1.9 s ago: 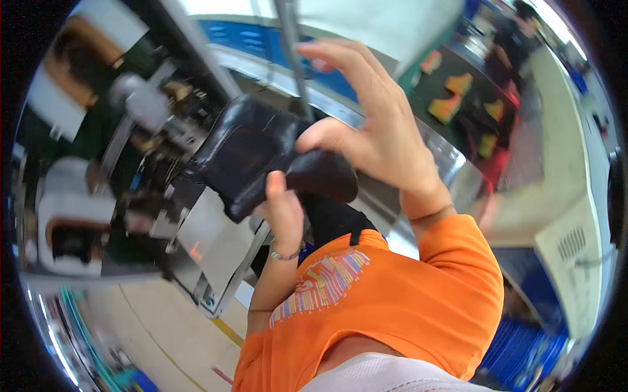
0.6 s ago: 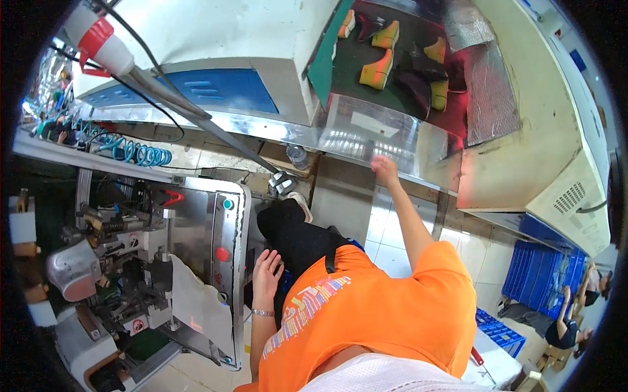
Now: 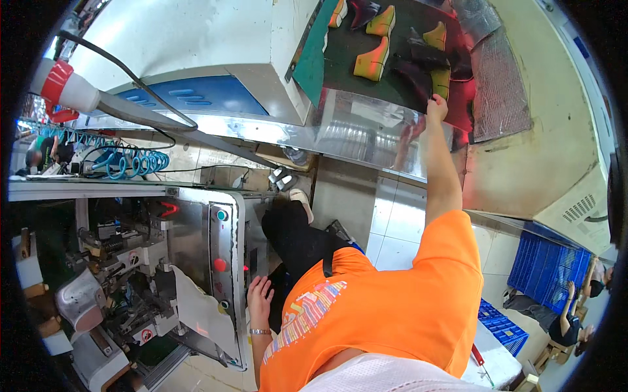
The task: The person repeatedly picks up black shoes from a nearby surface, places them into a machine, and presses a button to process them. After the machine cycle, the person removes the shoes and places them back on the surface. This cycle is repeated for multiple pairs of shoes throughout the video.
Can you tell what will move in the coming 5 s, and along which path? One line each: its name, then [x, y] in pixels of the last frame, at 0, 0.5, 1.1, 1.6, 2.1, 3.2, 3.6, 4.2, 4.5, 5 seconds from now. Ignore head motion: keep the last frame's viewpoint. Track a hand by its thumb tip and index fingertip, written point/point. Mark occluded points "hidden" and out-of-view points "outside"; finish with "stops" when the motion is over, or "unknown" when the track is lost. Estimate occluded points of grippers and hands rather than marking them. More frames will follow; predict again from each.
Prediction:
black leather boot upper: [413, 76] [406, 85] [209, 216] [151, 319] [82, 280] [82, 290] [84, 286] [84, 274] [81, 273] [80, 312]
left hand: [259, 283]/[259, 277] [266, 275]/[265, 269] [181, 252]/[199, 225] [131, 339]/[129, 314] [72, 311]/[69, 301] [129, 311]/[102, 312] [134, 302]/[110, 302] [137, 308]/[116, 307] [137, 307]/[114, 307] [137, 303]/[115, 307]
right hand: [428, 100]/[432, 96] [413, 93]/[416, 84] [279, 215]/[251, 200] [114, 283]/[116, 287] [48, 259]/[50, 259] [120, 263]/[118, 267] [123, 267]/[123, 271] [125, 244]/[126, 260] [126, 244]/[127, 252] [235, 197]/[228, 168]

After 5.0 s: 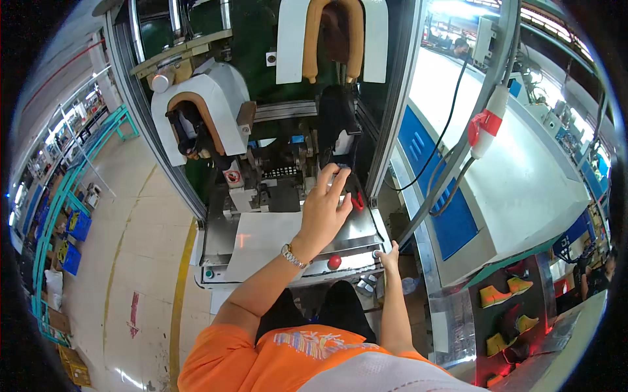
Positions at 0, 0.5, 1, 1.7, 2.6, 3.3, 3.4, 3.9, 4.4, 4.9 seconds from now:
black leather boot upper: [339, 122] [331, 103] [343, 115] stops
black leather boot upper: [193, 129] [193, 129] [193, 129] [193, 129] [197, 156] [425, 329] [435, 336] [498, 285] [503, 278] [503, 278]
left hand: [348, 197]/[348, 173] [338, 165]/[336, 141] [330, 168]/[330, 159] [254, 239]/[247, 223] [187, 217]/[178, 201] [419, 305]/[419, 306] [432, 311]/[431, 317] [396, 298]/[397, 301] [303, 296]/[307, 299] [318, 301]/[319, 300]
right hand: [376, 254]/[395, 241] [389, 244]/[401, 246] [395, 246]/[398, 248] [401, 239]/[405, 240] [228, 104]/[222, 96] [413, 356]/[437, 337] [441, 353]/[452, 342] [489, 296]/[496, 296] [501, 322]/[507, 322] [499, 325]/[500, 327]

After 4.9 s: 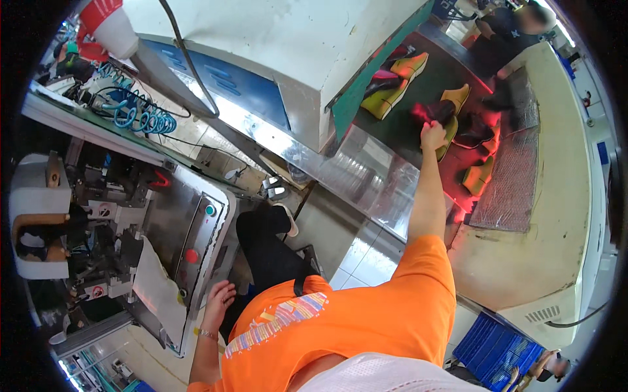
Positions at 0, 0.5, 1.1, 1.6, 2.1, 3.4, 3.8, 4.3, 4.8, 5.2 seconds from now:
black leather boot upper: [435, 112] [360, 189] outside hidden hidden [59, 312] [63, 347] [58, 331] [58, 331] [57, 326]
left hand: [225, 288]/[226, 283] [266, 248]/[263, 210] [133, 357]/[145, 329] [128, 389]/[120, 368] [60, 342]/[59, 338] [53, 309]/[49, 304] [70, 339]/[66, 342] [75, 333]/[73, 331] [78, 334]/[76, 332] [81, 330]/[78, 331]
right hand: [428, 126]/[432, 127] [432, 172]/[421, 167] [139, 327]/[138, 304] [106, 360]/[109, 353] [47, 307]/[46, 305] [37, 265]/[36, 261] [83, 279]/[85, 277] [83, 271]/[84, 275] [85, 272]/[85, 275] [90, 269]/[89, 273]

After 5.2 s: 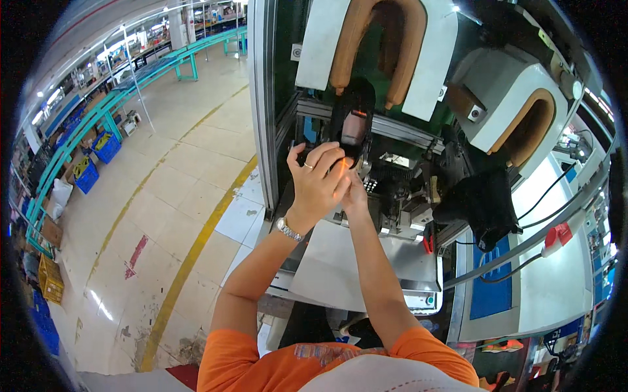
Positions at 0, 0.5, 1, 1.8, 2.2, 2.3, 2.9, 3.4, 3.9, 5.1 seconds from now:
black leather boot upper: [481, 206] [481, 206] [498, 216] [484, 295] [446, 359] [447, 372] [523, 356] stops
black leather boot upper: [353, 120] [362, 143] stops
black leather boot upper: hidden hidden hidden [505, 381] [505, 381] [505, 381] [505, 381] [504, 378] [502, 382] [472, 348]
left hand: [343, 171]/[345, 165] [261, 233]/[248, 219] [261, 264]/[248, 247] [446, 329]/[445, 305] [444, 347]/[443, 347] [429, 355]/[423, 355] [445, 322]/[447, 314] [512, 332]/[535, 317] [508, 333]/[534, 320] [472, 345]/[461, 358]
right hand: [351, 167]/[345, 165] [401, 251]/[400, 243] [508, 225]/[516, 210] [479, 338]/[504, 317] [456, 368]/[460, 360] [455, 371]/[459, 366] [505, 368]/[503, 369] [487, 390]/outside [490, 385]/[494, 390] outside

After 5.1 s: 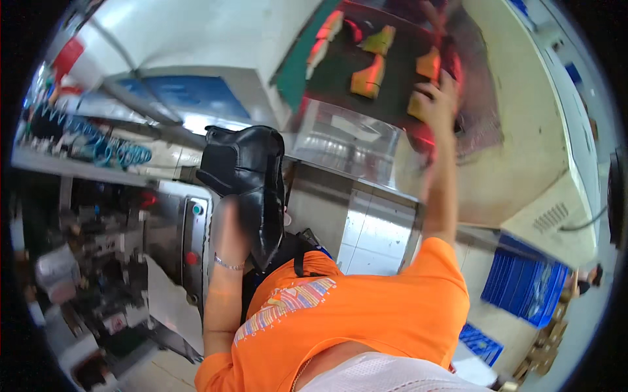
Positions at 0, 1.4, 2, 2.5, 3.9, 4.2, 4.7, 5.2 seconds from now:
black leather boot upper: [245, 184] [151, 332] hidden hidden [159, 292] stops
black leather boot upper: [449, 61] [155, 375] outside outside outside outside outside outside
left hand: [228, 201]/[269, 188] [179, 367]/[154, 356] [153, 381]/[160, 364] [167, 384]/[172, 366] outside unknown
right hand: [402, 126]/[398, 110] [133, 330]/[127, 327] [142, 341]/[146, 337] [156, 366]/[157, 356] [127, 344]/[126, 338] [119, 338]/[117, 331] [131, 371]/[134, 366] [141, 377]/[143, 366]

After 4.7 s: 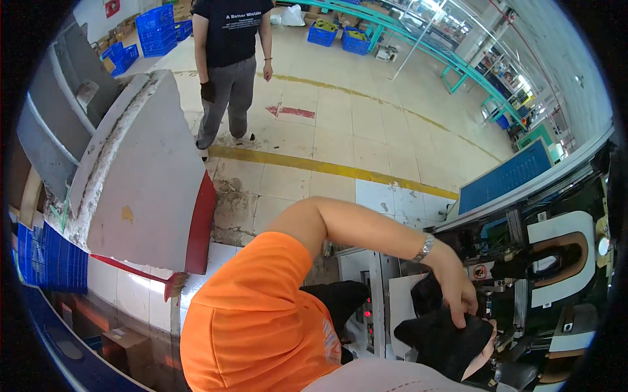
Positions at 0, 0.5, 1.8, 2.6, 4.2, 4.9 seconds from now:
black leather boot upper: [446, 341] [432, 324] [424, 356] [507, 369] stops
left hand: [462, 327]/[464, 323] [477, 311]/[459, 313] [448, 326]/[447, 325] [534, 351]/[535, 344] outside [460, 391]/[480, 391]
right hand: [482, 330]/[477, 316] [475, 315]/[467, 304] [453, 362]/[455, 353] [519, 381]/[524, 375] [458, 371]/[462, 360] [462, 360]/[464, 353]

